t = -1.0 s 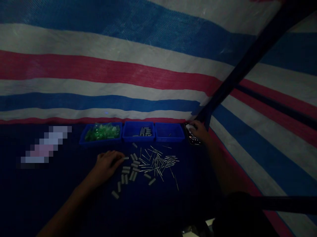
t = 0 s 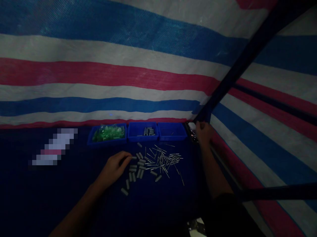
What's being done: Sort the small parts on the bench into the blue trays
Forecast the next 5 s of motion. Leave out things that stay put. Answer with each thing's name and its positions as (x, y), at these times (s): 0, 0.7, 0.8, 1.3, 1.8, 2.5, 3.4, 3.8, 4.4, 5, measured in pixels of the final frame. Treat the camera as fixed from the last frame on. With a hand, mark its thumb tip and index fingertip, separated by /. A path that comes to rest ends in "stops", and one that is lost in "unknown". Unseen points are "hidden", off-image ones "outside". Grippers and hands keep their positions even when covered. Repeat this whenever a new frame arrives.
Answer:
small gray tube: (134, 157) (139, 162) (138, 160) (141, 161) (149, 132) hidden hidden hidden hidden hidden
small gray tube: hidden hidden hidden hidden hidden (133, 158) (150, 114) (140, 132) (142, 154) (132, 151)
left hand: (131, 158)/(132, 159) (136, 162)/(137, 162) (137, 165)/(138, 159) (138, 163)/(141, 161) (128, 160)/(134, 157) (130, 160)/(131, 158) outside outside (143, 158)/(143, 151) (131, 152)/(132, 151)

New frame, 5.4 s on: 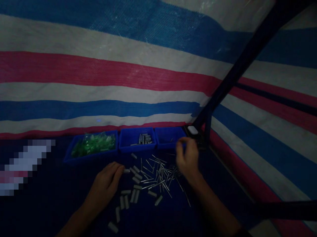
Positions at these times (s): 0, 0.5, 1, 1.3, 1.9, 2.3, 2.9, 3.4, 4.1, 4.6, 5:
small gray tube: (127, 170) (133, 177) (134, 179) (134, 179) (127, 137) hidden hidden hidden hidden hidden hidden
left hand: (125, 168)/(125, 175) (131, 174)/(130, 189) (132, 182)/(135, 178) (132, 180)/(134, 181) (127, 141)/(124, 135) (131, 183)/(136, 173) (132, 182)/(132, 179) (134, 180)/(134, 185) (133, 180)/(136, 176) (117, 188)/(122, 191) (120, 189)/(123, 192)
right hand: (178, 143)/(177, 140) (138, 181)/(134, 176) (138, 180)/(139, 177) (138, 182)/(138, 178) (135, 188)/(135, 176) (136, 188)/(137, 180) (137, 187)/(136, 176) (138, 184)/(135, 177) (138, 182)/(139, 176) (153, 158)/(153, 149) (139, 182)/(137, 174)

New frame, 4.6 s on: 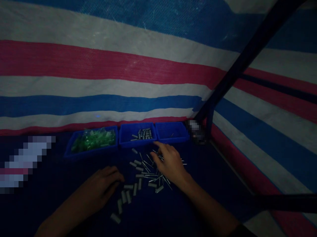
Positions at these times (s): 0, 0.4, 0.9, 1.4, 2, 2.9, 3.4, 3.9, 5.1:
small gray tube: (128, 187) (128, 187) (130, 186) (130, 178) (133, 182) hidden hidden hidden hidden
small gray tube: hidden hidden hidden hidden hidden (133, 182) (130, 180) (138, 177) (128, 186)
left hand: (118, 182)/(123, 185) (122, 183)/(125, 185) (123, 184)/(131, 181) (126, 180)/(128, 180) (129, 185)/(133, 179) (129, 185)/(134, 181) (127, 177)/(132, 173) (119, 192)/(124, 185) (124, 180)/(128, 188)
right hand: (153, 154)/(154, 144) (140, 176)/(138, 168) (135, 186)/(133, 176) (134, 188)/(133, 178) (136, 183)/(138, 183) (150, 164)/(149, 150) (141, 186)/(136, 171) (138, 177)/(139, 176) (131, 192)/(131, 186)

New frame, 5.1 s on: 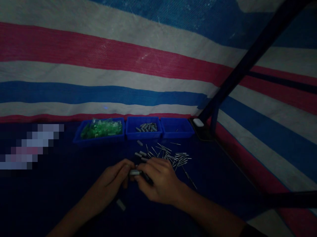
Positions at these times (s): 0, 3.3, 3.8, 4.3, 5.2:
small gray tube: hidden (138, 155) (134, 156) (138, 157) (140, 147)
right hand: (138, 177)/(137, 172) (141, 156)/(140, 156) (139, 157)/(139, 157) (140, 155)/(142, 158) (144, 151)/(141, 146)

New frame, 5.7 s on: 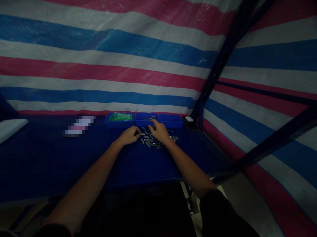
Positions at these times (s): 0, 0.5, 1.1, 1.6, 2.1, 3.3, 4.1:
small gray tube: (143, 134) (142, 129) (148, 117) hidden hidden hidden hidden
small gray tube: hidden hidden hidden hidden (144, 126) (142, 129) (152, 117)
left hand: (141, 135)/(141, 134) (140, 127)/(140, 133) (144, 128)/(143, 130) (142, 130)/(141, 130) (143, 125)/(143, 123) (141, 131)/(140, 129) (146, 132)/(148, 131)
right hand: (150, 127)/(150, 122) (143, 130)/(143, 129) (148, 119)/(149, 117) (145, 132)/(144, 126) (145, 127)/(145, 129) (142, 132)/(140, 128) (151, 118)/(152, 118)

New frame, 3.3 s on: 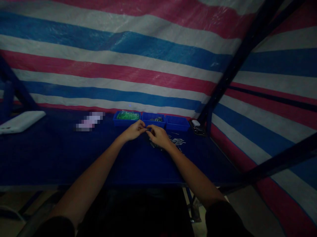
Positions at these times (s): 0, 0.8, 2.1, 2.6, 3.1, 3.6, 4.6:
small gray tube: (148, 129) (158, 118) hidden hidden hidden hidden hidden
small gray tube: hidden hidden (152, 138) (150, 128) hidden hidden hidden
small gray tube: hidden hidden hidden hidden (152, 136) (149, 129) hidden
left hand: (146, 131)/(145, 129) (152, 133)/(153, 132) (150, 137)/(149, 137) (147, 126)/(148, 132) (149, 137)/(149, 136) (146, 126)/(147, 132) (149, 132)/(148, 133)
right hand: (147, 132)/(146, 128) (158, 119)/(158, 119) (158, 124)/(159, 120) (152, 129)/(152, 128) (162, 120)/(163, 115) (151, 132)/(150, 129) (153, 131)/(152, 126)

